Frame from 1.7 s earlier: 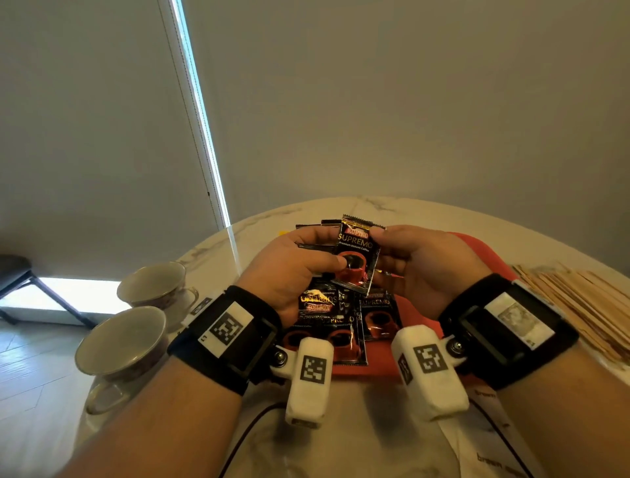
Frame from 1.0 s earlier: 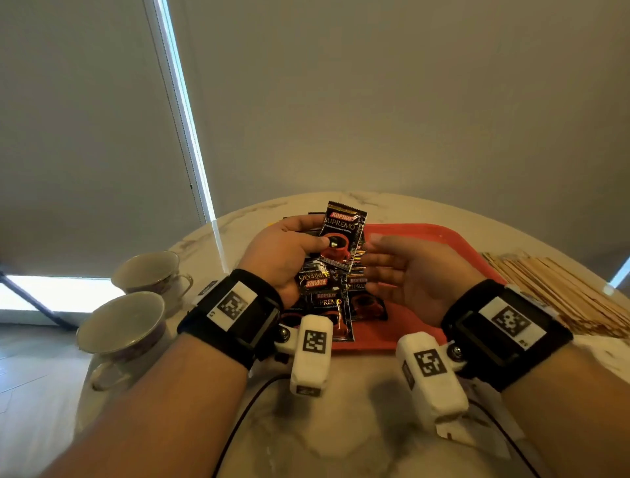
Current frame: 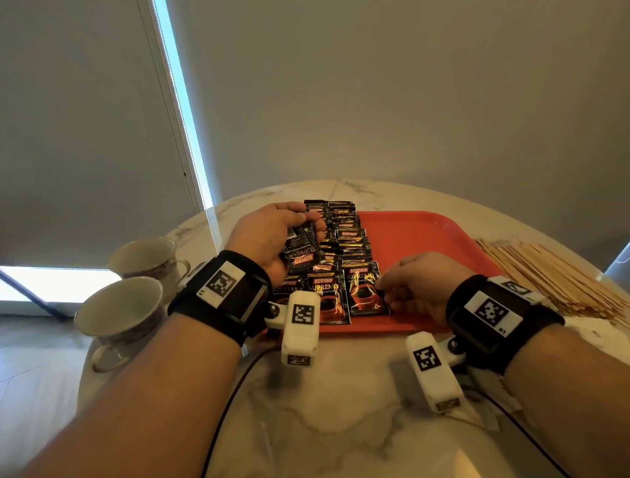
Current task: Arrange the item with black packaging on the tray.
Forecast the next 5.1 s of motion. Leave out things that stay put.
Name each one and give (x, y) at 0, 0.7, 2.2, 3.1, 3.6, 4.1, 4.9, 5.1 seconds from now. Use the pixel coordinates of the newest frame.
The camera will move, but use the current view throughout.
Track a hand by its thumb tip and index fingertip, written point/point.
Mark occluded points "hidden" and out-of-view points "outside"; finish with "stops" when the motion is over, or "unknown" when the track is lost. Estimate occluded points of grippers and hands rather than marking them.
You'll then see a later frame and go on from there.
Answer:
black coffee sachet: (300, 249) (307, 250) (340, 220) (369, 291) (362, 293) stops
black coffee sachet: hidden hidden hidden (318, 249) (334, 262) (328, 250) (303, 234) (300, 239)
left hand: (302, 221)/(306, 209) (308, 220)/(309, 209) (326, 229)/(327, 220) (327, 229)/(322, 218) (324, 263)/(337, 235) (315, 251)/(321, 226) (290, 235)/(292, 215) (288, 234)/(290, 216)
right hand: (379, 291)/(381, 289) (354, 241)/(362, 247) (354, 212)/(353, 193) (369, 268)/(373, 269) (392, 240)/(385, 251) (395, 214)/(390, 228) (373, 183)/(367, 211) (372, 179)/(365, 206)

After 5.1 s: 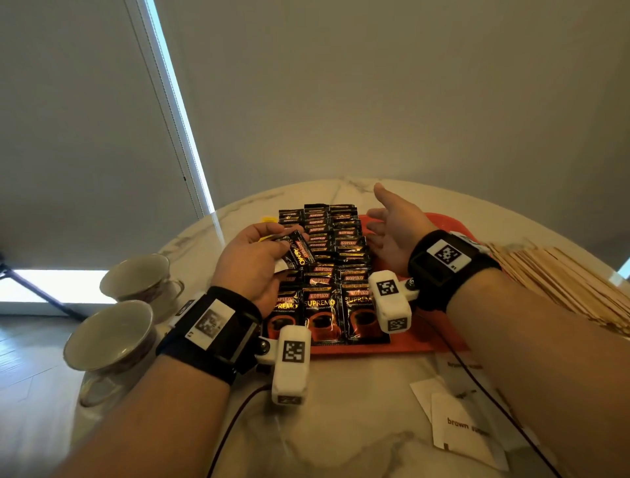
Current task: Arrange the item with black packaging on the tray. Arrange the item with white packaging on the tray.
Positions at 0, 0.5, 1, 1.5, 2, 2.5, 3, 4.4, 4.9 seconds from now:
black coffee sachet: (296, 252) (304, 237) (309, 214) (323, 249) (315, 302) (320, 308) (323, 315) stops
left hand: (284, 248)/(285, 229) (292, 238)/(280, 222) (286, 228)/(289, 217) (306, 267)/(307, 245) (290, 293)/(286, 278) (305, 307)/(301, 289) (315, 309)/(314, 285) (273, 199)/(263, 203) (272, 202)/(260, 209)
right hand: (372, 187)/(367, 212) (328, 201)/(326, 205) (334, 217)/(337, 203) (338, 228)/(329, 218) (316, 266)/(305, 262) (319, 266)/(308, 269) (376, 233)/(372, 229) (374, 178)/(365, 200) (371, 164)/(365, 192)

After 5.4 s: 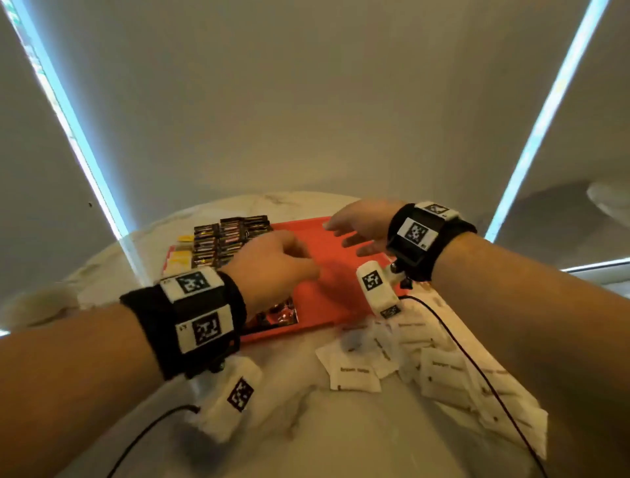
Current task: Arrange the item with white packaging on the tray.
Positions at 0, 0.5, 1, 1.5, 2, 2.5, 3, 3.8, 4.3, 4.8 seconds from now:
pile of white sugar packets: (428, 360) (428, 360) (427, 365) (378, 370) (365, 384) (317, 410) (309, 425) (290, 444) (294, 428) (276, 421)
left hand: (321, 265)/(315, 262) (424, 385)/(419, 315) (500, 429)/(428, 330) (387, 440)/(368, 343) (372, 439)/(376, 364) outside/(321, 348) outside/(304, 350) (284, 353)/(238, 377) (307, 428)/(264, 375) (302, 452)/(290, 369)
right hand: (322, 227)/(327, 227) (463, 330)/(449, 296) (463, 400)/(443, 351) (399, 339)/(414, 327) (388, 349)/(408, 344) (341, 395)/(330, 332) (363, 402)/(357, 339) (338, 331)/(344, 324) (348, 439)/(340, 350) (353, 417)/(333, 354)

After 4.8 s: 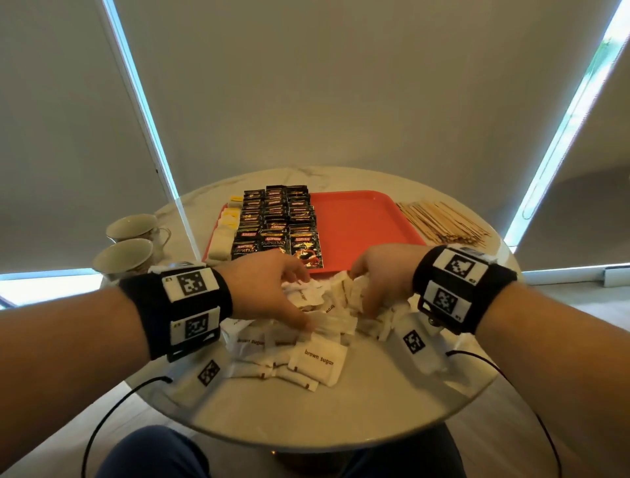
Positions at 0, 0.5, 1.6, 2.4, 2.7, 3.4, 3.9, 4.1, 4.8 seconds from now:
bunch of white sugar packets: (335, 294) (321, 214) (273, 206) (261, 189) (255, 189) (244, 191) stops
white sugar packet: hidden hidden hidden hidden (273, 181) (319, 176) (316, 192) stops
left hand: (319, 326)/(313, 281) (310, 166)/(337, 195) (288, 199)/(290, 197) (274, 177)/(272, 177) (271, 188)/(264, 177) (256, 187)/(252, 186) (254, 188)/(248, 182) (255, 188)/(248, 183) (254, 197)/(247, 185)
right hand: (360, 315)/(348, 278) (320, 227)/(307, 214) (269, 180)/(265, 171) (270, 182)/(276, 185) (273, 188)/(280, 192) (326, 185)/(329, 179) (327, 194)/(329, 192) (325, 189)/(328, 190) (319, 196)/(318, 199)

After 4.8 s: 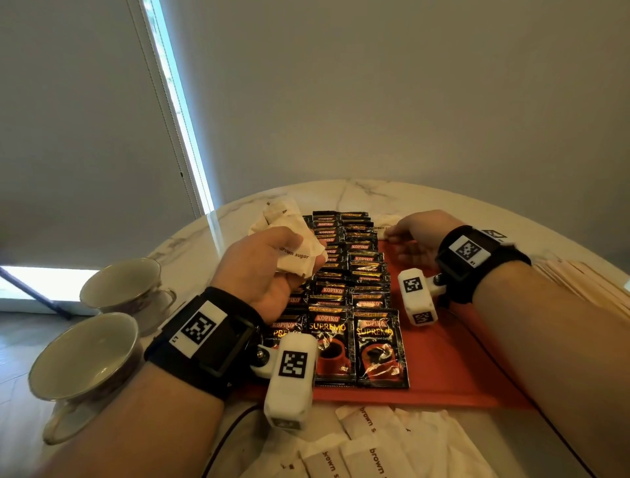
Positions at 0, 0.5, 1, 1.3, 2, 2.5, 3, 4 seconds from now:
bunch of white sugar packets: (289, 236) (309, 242) (296, 230) (289, 228) (281, 226) (278, 225) (275, 223) (313, 249)
white sugar packet: hidden hidden (333, 220) (340, 220) (379, 184) (393, 236) (390, 237) hidden
left hand: (303, 243)/(295, 221) (322, 243)/(320, 221) (331, 238)/(320, 214) (323, 230)/(314, 215) (309, 228)/(294, 215) (305, 227)/(288, 213) (304, 226)/(288, 211) (322, 216)/(325, 225)
right hand: (391, 235)/(388, 238) (370, 209)/(366, 218) (341, 224)/(350, 217) (328, 240)/(334, 229) (381, 206)/(395, 198) (406, 246)/(407, 247) (396, 237)/(406, 242) (340, 243)/(352, 238)

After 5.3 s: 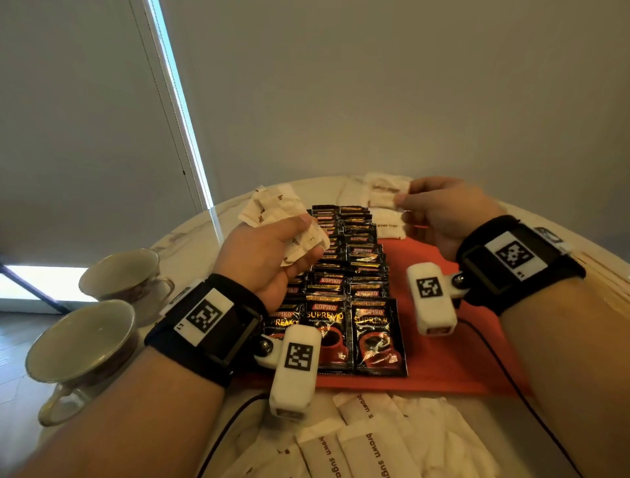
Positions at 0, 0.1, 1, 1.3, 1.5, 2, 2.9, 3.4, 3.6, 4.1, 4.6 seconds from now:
bunch of white sugar packets: (283, 219) (285, 220) (289, 222) (295, 227) (307, 232) (317, 242) (306, 225) (297, 216) (294, 216) (289, 216) (289, 220)
white sugar packet: (386, 191) (409, 201) (392, 233) stops
white sugar packet: hidden hidden hidden hidden hidden (338, 252) (343, 237) (338, 224) (335, 221) (373, 195) (397, 235)
left hand: (306, 216)/(291, 203) (307, 217)/(294, 203) (311, 220)/(297, 204) (310, 227)/(301, 213) (319, 232)/(315, 215) (348, 242)/(340, 228) (339, 226)/(335, 214) (327, 224)/(318, 206) (326, 221)/(318, 204) (316, 221)/(304, 205) (314, 223)/(300, 209)
right hand: (394, 201)/(404, 195) (419, 214)/(427, 210) (400, 228)/(409, 236) (394, 232)/(392, 240) (396, 218)/(392, 227) (342, 227)/(348, 229) (333, 215)/(338, 212) (359, 194)/(365, 201) (346, 212)/(346, 217) (382, 198)/(387, 194) (410, 239)/(410, 238)

